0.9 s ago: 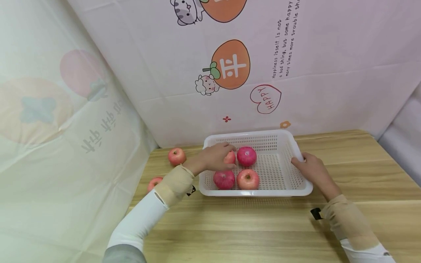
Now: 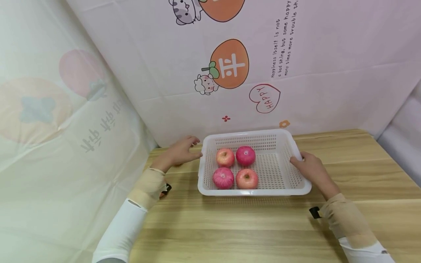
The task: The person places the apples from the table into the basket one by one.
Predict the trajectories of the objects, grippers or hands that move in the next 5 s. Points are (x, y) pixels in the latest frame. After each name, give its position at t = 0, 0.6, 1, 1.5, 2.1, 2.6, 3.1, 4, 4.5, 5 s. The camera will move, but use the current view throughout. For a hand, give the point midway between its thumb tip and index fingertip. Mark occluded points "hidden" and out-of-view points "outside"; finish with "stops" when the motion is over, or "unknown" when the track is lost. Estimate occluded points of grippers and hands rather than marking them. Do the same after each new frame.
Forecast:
red apple: (157, 187) (157, 187) (157, 187) (157, 187) (160, 188) (160, 187) (161, 187) (162, 183) (165, 179) (168, 175)
left hand: (205, 149) (188, 157) (178, 161) (170, 170) (168, 182) (168, 185) (168, 186) (169, 182) (171, 178) (175, 175)

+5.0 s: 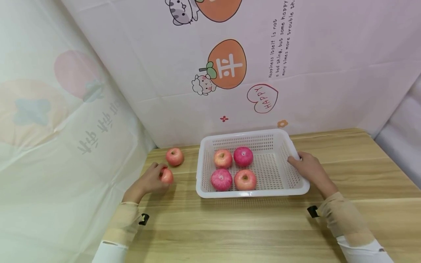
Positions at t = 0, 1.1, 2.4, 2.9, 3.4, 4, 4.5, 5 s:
red apple: (165, 177) (172, 166) (184, 157) (188, 155) (193, 153) (202, 150) (209, 149) (216, 147)
left hand: (172, 176) (179, 162) (191, 157) (196, 155) (201, 153) (209, 150) (217, 149) (224, 147)

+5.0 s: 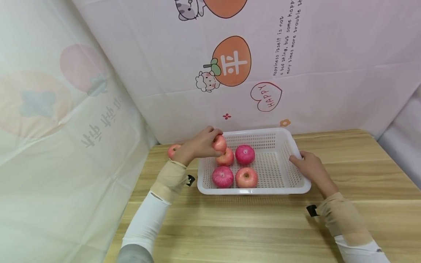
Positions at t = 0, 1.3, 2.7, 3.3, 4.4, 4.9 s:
red apple: (218, 144) (235, 143) (257, 150) (263, 156) (272, 166) (275, 170)
left hand: (226, 144) (243, 144) (264, 151) (271, 158) (279, 167) (282, 171)

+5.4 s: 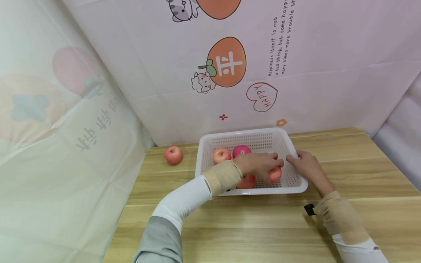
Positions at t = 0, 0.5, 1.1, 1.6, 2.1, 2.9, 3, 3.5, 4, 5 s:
left hand: (281, 175) (282, 177) (282, 180) (282, 180) (284, 178) (279, 168) (276, 166) (266, 160) (257, 155) (236, 144)

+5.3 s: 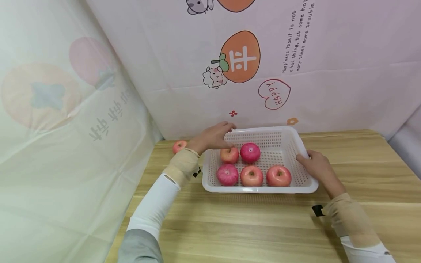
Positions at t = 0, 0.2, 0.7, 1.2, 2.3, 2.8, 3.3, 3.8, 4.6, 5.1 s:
left hand: (239, 138) (235, 136) (224, 132) (213, 132) (200, 135) (197, 136) (194, 138) (191, 142) (189, 144) (190, 145)

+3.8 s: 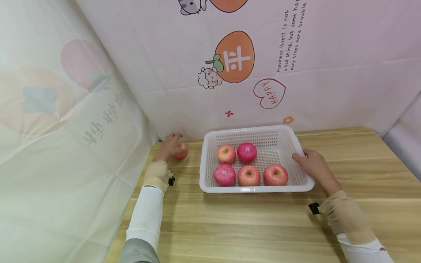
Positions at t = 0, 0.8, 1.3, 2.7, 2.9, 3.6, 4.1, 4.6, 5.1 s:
red apple: (179, 151) (179, 151) (179, 150) (178, 150) (177, 149) (175, 146) (177, 143) (179, 141) (180, 139)

